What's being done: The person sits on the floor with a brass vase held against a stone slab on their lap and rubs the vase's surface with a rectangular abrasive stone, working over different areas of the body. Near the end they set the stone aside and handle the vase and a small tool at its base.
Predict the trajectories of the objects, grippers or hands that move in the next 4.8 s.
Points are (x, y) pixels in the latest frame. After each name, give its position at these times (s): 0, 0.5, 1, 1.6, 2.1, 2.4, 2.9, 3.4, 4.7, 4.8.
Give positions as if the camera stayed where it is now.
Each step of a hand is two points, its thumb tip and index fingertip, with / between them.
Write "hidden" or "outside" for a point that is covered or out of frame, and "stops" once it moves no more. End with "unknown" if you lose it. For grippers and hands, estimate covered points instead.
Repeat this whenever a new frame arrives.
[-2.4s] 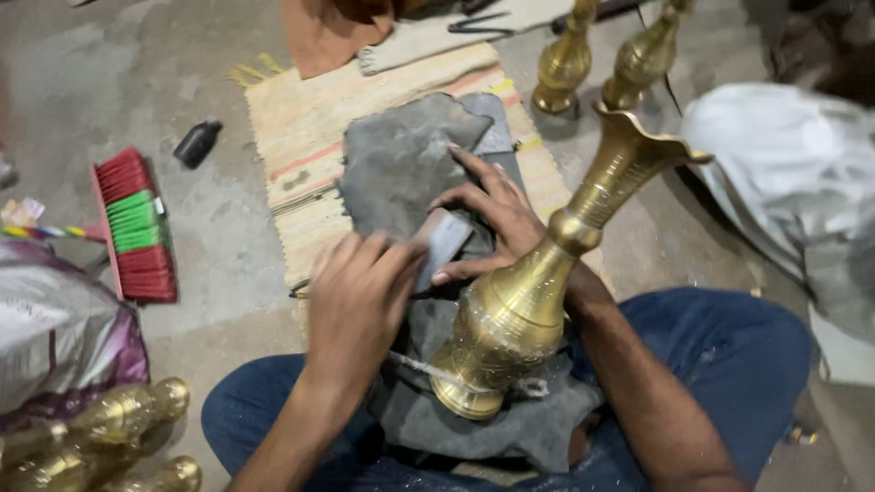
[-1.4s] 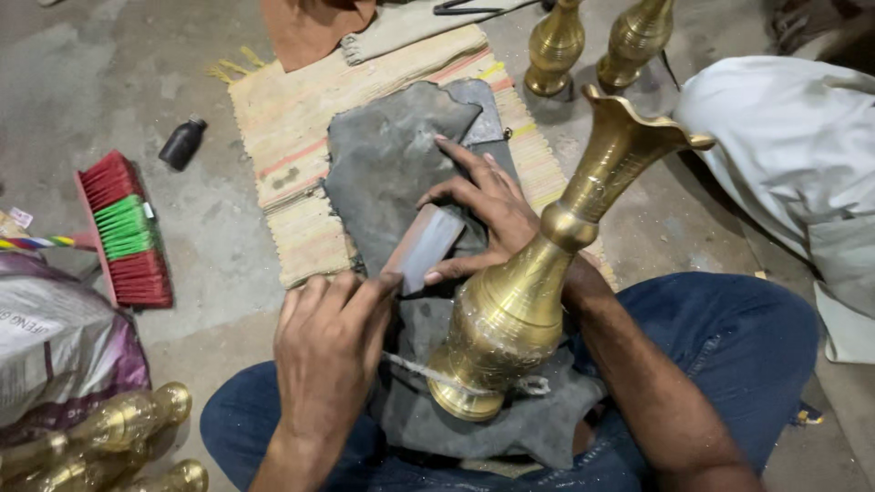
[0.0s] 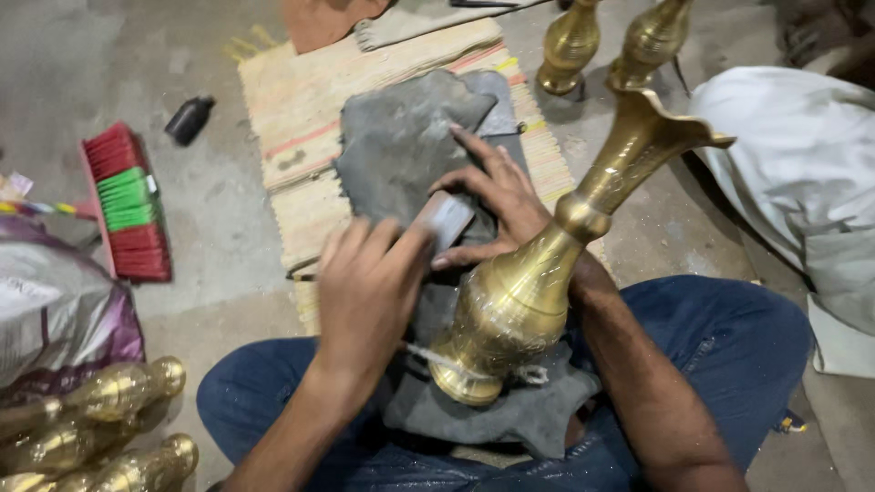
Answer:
left hand: (427, 253)/(425, 233) (434, 245)/(432, 220) (431, 246)/(431, 220) (419, 266)/(422, 238) (419, 273)/(419, 247) (461, 198)/(467, 164) (467, 191)/(473, 182) (464, 191)/(475, 177) (464, 192)/(467, 174) (464, 194)/(465, 175)
right hand: (441, 269)/(440, 191) (442, 266)/(442, 187) (441, 268)/(441, 189) (439, 266)/(441, 189) (440, 269)/(440, 188) (470, 240)/(474, 121) (484, 176)/(472, 162) stops

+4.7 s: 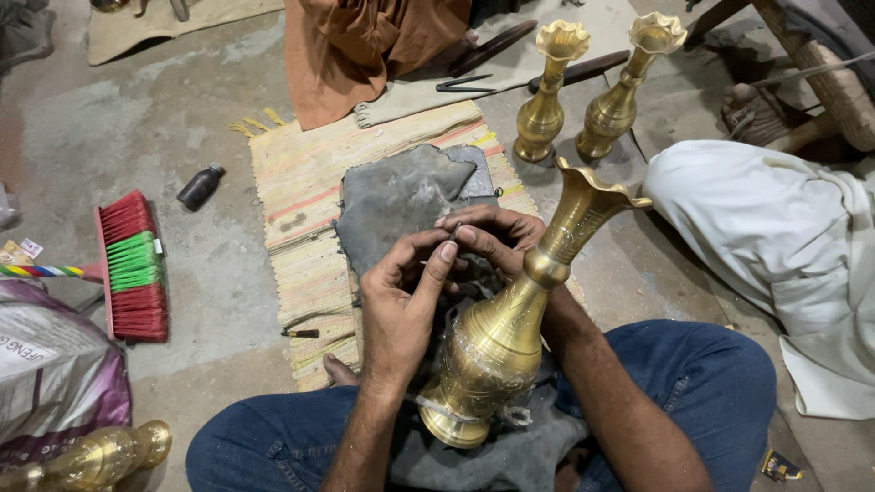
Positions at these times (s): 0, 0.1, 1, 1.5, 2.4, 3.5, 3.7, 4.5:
small thin metal engraving tool: (451, 235) (451, 235) (450, 233) (450, 234) (449, 234) (388, 302) (390, 307) hidden
left hand: (448, 250)/(450, 234) (448, 251)/(448, 235) (445, 248)/(441, 232) (442, 249)/(443, 233) (440, 250)/(438, 230) (381, 323)/(381, 301) (383, 327)/(382, 305) (379, 345)/(391, 308)
right hand: (465, 234)/(453, 222) (464, 234)/(453, 223) (462, 233)/(453, 221) (462, 238)/(457, 226) (460, 235)/(453, 224) (433, 306)/(419, 246) (432, 302)/(418, 241) (427, 312)/(419, 243)

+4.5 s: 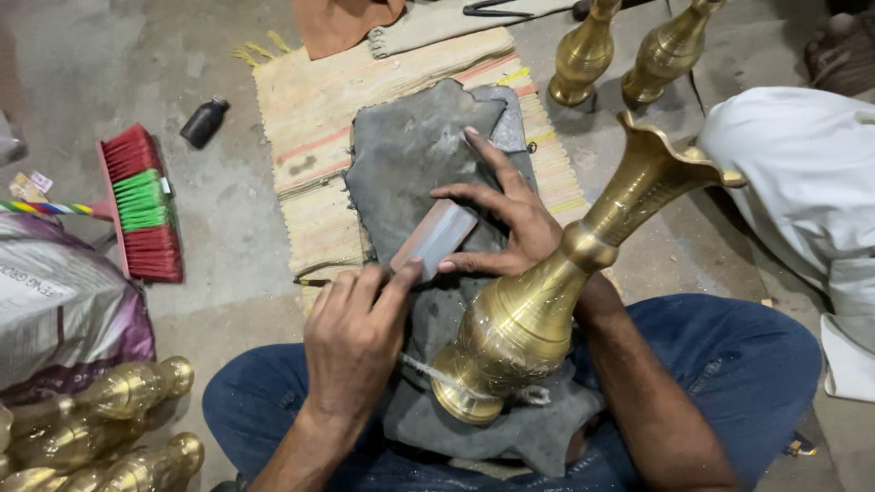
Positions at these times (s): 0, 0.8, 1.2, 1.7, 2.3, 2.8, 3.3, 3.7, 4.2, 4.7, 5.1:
left hand: (392, 307)/(406, 269) (390, 301)/(400, 261) (391, 298)/(399, 257) (388, 298)/(403, 250) (392, 283)/(406, 248) (384, 288)/(392, 255) (390, 286)/(403, 251) (390, 280)/(406, 246) (387, 281)/(397, 248) (389, 281)/(405, 241) (396, 269)/(412, 236)

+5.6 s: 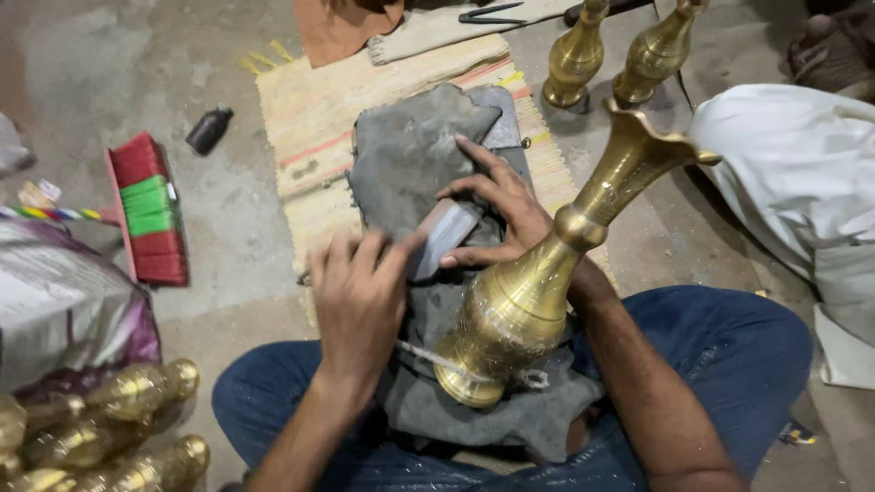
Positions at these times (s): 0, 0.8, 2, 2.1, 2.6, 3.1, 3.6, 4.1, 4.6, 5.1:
left hand: (396, 276)/(414, 236) (398, 280)/(414, 235) (403, 261)/(415, 225) (396, 270)/(406, 233) (406, 255)/(418, 221) (419, 246)/(426, 215) (410, 255)/(424, 213) (406, 268)/(418, 224) (400, 265)/(412, 229) (409, 252)/(422, 219)

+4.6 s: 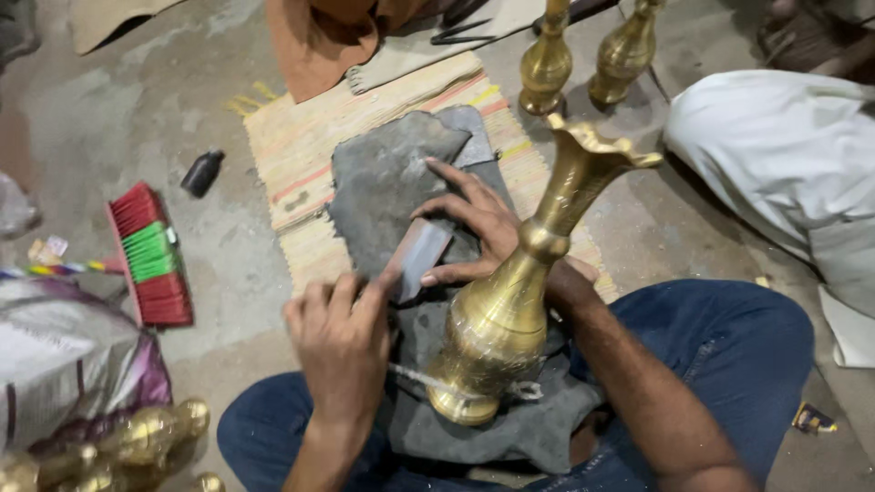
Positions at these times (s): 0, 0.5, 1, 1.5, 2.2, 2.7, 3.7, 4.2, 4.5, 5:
rectangular abrasive stone: (416, 258) (422, 253) (426, 247) (422, 252) (427, 247) (429, 245) (418, 255) (414, 259) (425, 252) (416, 257)
left hand: (386, 290)/(393, 253) (391, 276)/(400, 243) (395, 265)/(402, 234) (391, 277)/(399, 242) (397, 273)/(406, 236) (398, 261)/(401, 232) (384, 288)/(394, 251) (384, 302)/(388, 261) (388, 277)/(399, 242) (385, 287)/(394, 252)

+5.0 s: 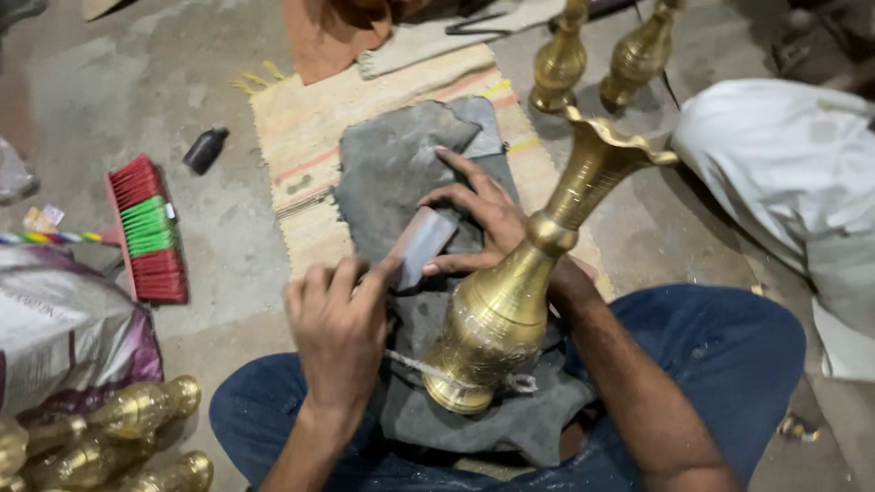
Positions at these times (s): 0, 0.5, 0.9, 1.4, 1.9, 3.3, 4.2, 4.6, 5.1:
small thin metal engraving tool: (398, 233) (412, 229) (381, 252) hidden hidden hidden hidden (397, 226) hidden
rectangular abrasive stone: (420, 246) (424, 244) (427, 244) (425, 246) (419, 249) (431, 240) (435, 238) (438, 236) (432, 242)
left hand: (387, 273)/(399, 239) (402, 251)/(395, 238) (385, 279)/(401, 244) (386, 280)/(403, 235) (380, 289)/(389, 253) (388, 269)/(400, 237) (402, 269)/(407, 232) (405, 262)/(410, 228) (400, 262)/(410, 225)

